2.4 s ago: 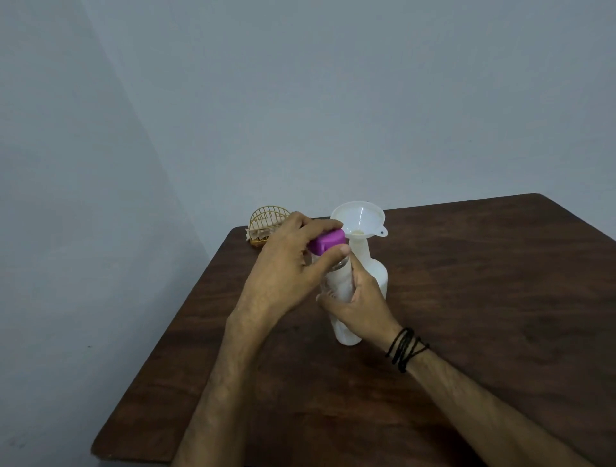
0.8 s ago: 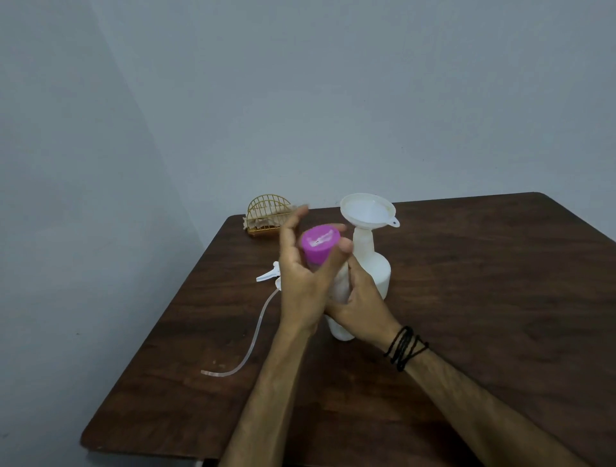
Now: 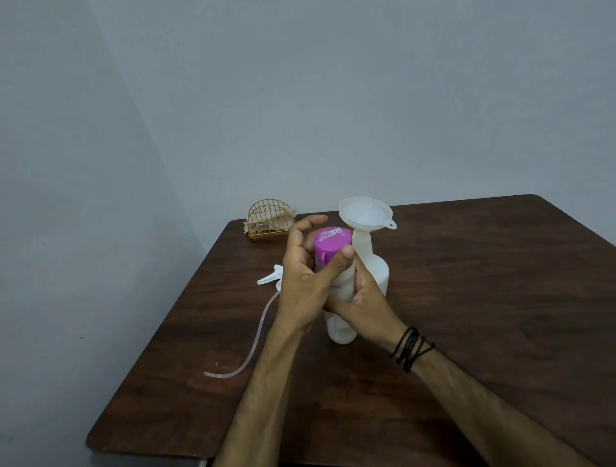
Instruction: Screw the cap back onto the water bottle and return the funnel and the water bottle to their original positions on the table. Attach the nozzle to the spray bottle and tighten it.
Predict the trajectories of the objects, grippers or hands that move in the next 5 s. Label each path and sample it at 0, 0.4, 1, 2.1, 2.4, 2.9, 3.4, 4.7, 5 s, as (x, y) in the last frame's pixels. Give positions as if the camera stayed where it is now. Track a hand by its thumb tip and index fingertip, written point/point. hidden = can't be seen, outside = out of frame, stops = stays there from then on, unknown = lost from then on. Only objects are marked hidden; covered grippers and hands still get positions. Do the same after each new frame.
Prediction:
purple bottle cap: (333, 244) (435, 226) (466, 217) (580, 190) (578, 184) (593, 126) (548, 130) stops
clear water bottle: (340, 294) (428, 284) (454, 277) (556, 250) (555, 243) (561, 178) (531, 171) (537, 176) (537, 176)
white plastic funnel: (366, 215) (366, 215) (371, 206) (485, 262) (480, 268) (480, 217) (480, 200) (476, 205) (476, 205)
left hand: (352, 249)/(324, 221) (357, 235)/(316, 195) (392, 220)/(355, 188) (481, 257)/(462, 250) (496, 287)/(463, 258) (491, 231)/(463, 212) (489, 208)/(465, 195) (429, 323)/(417, 315) (317, 289)/(307, 279)
right hand: (316, 290)/(325, 248) (403, 278)/(412, 242) (418, 279)/(437, 243) (507, 258)/(532, 243) (507, 252)/(542, 243) (520, 195)/(548, 188) (502, 194)/(522, 189) (420, 269)/(432, 254) (371, 263)/(376, 247)

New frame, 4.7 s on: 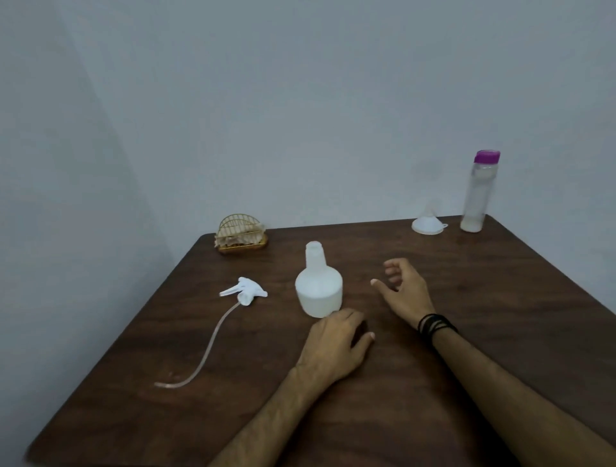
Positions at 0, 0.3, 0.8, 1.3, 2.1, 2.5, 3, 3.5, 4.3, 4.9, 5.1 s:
white spray nozzle with tube: (246, 289) (246, 289) (256, 281) (237, 126) (239, 91) (255, 111) (301, 193) (313, 225) stops
left hand: (374, 331)/(365, 324) (272, 299)/(263, 290) (257, 289)/(248, 284) (239, 137)/(250, 146) (254, 104)/(266, 113) (266, 129)/(276, 137) (311, 209)/(311, 206) (319, 241)/(323, 237) (322, 243)/(321, 237) (320, 242)/(317, 235) (324, 243)/(313, 236)
right hand: (372, 281)/(384, 267) (320, 274)/(332, 260) (314, 284)/(332, 263) (286, 252)/(296, 228) (321, 222)/(313, 216) (312, 234)/(307, 227) (304, 253)/(307, 235) (311, 269)/(311, 256) (313, 274)/(312, 258) stops

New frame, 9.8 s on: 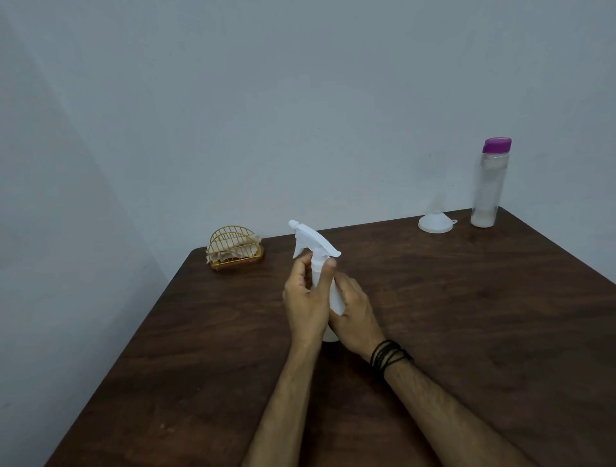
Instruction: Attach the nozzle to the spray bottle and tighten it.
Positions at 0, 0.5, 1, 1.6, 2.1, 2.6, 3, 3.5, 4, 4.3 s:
white spray nozzle with tube: (315, 242) (321, 242) (323, 242) (327, 243) (325, 247) (357, 255) (377, 270) (386, 299) (386, 299) (388, 281)
white translucent spray bottle: (333, 307) (333, 308) (329, 310) (329, 315) (332, 315) (362, 330) (415, 343) (439, 366) (438, 369) (430, 352)
left hand: (328, 258)/(324, 250) (334, 263)/(326, 255) (321, 266)/(323, 256) (324, 268)/(331, 256) (354, 346)/(334, 286) (385, 367)/(352, 314) (461, 364)/(398, 334) (494, 386)/(431, 359) (494, 392)/(428, 363) (494, 391)/(420, 346)
right hand: (316, 297)/(320, 275) (313, 295)/(319, 275) (312, 297)/(319, 279) (313, 299)/(326, 269) (309, 289)/(334, 245) (327, 280)/(339, 249) (359, 268)/(361, 293) (365, 294)/(380, 323) (365, 294)/(379, 325) (369, 279)/(370, 304)

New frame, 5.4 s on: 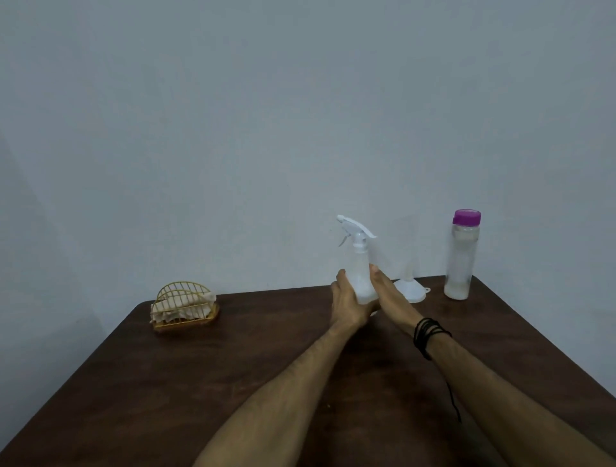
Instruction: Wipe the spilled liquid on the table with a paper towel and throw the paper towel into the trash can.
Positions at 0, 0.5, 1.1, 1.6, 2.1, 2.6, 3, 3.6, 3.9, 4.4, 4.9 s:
white paper towel: hidden hidden hidden hidden (197, 300) (208, 265) (238, 329) (232, 372) (236, 377) (241, 378) (282, 370)
left hand: (384, 299)/(351, 271) (375, 311)/(338, 280) (207, 355)/(192, 336) (204, 353)/(191, 335) (203, 354)/(190, 335) (203, 354)/(190, 337) (195, 341)/(197, 331) (229, 357)/(237, 364) (224, 360)/(221, 351) (213, 366)/(218, 374) (232, 368)/(236, 375)
right hand: (370, 265)/(355, 268) (359, 268)/(357, 264) (242, 328)/(252, 316) (211, 296)/(206, 282) (211, 287)/(208, 287) (232, 243)/(215, 236) (243, 287)/(233, 277) (229, 344)/(236, 347) (237, 370)/(241, 349) (267, 357)/(259, 342) (288, 343)/(286, 329)

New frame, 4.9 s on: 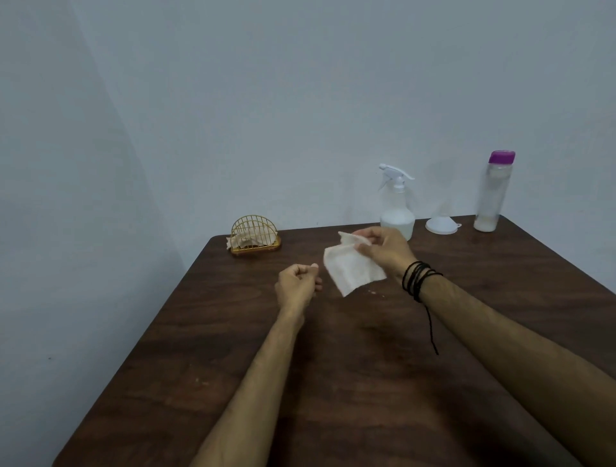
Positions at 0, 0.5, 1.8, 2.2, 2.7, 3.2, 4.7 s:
white paper towel: (352, 266) (369, 290) (357, 291) (362, 268) (365, 287) (376, 277) (331, 274)
left hand: (314, 265)/(316, 270) (314, 289)/(301, 275) stops
right hand: (357, 246)/(354, 237) (357, 281)/(351, 274) (341, 310)/(336, 289) (339, 282)/(341, 266) (362, 275)/(355, 273) (376, 287)/(373, 272) (334, 275)/(333, 273)

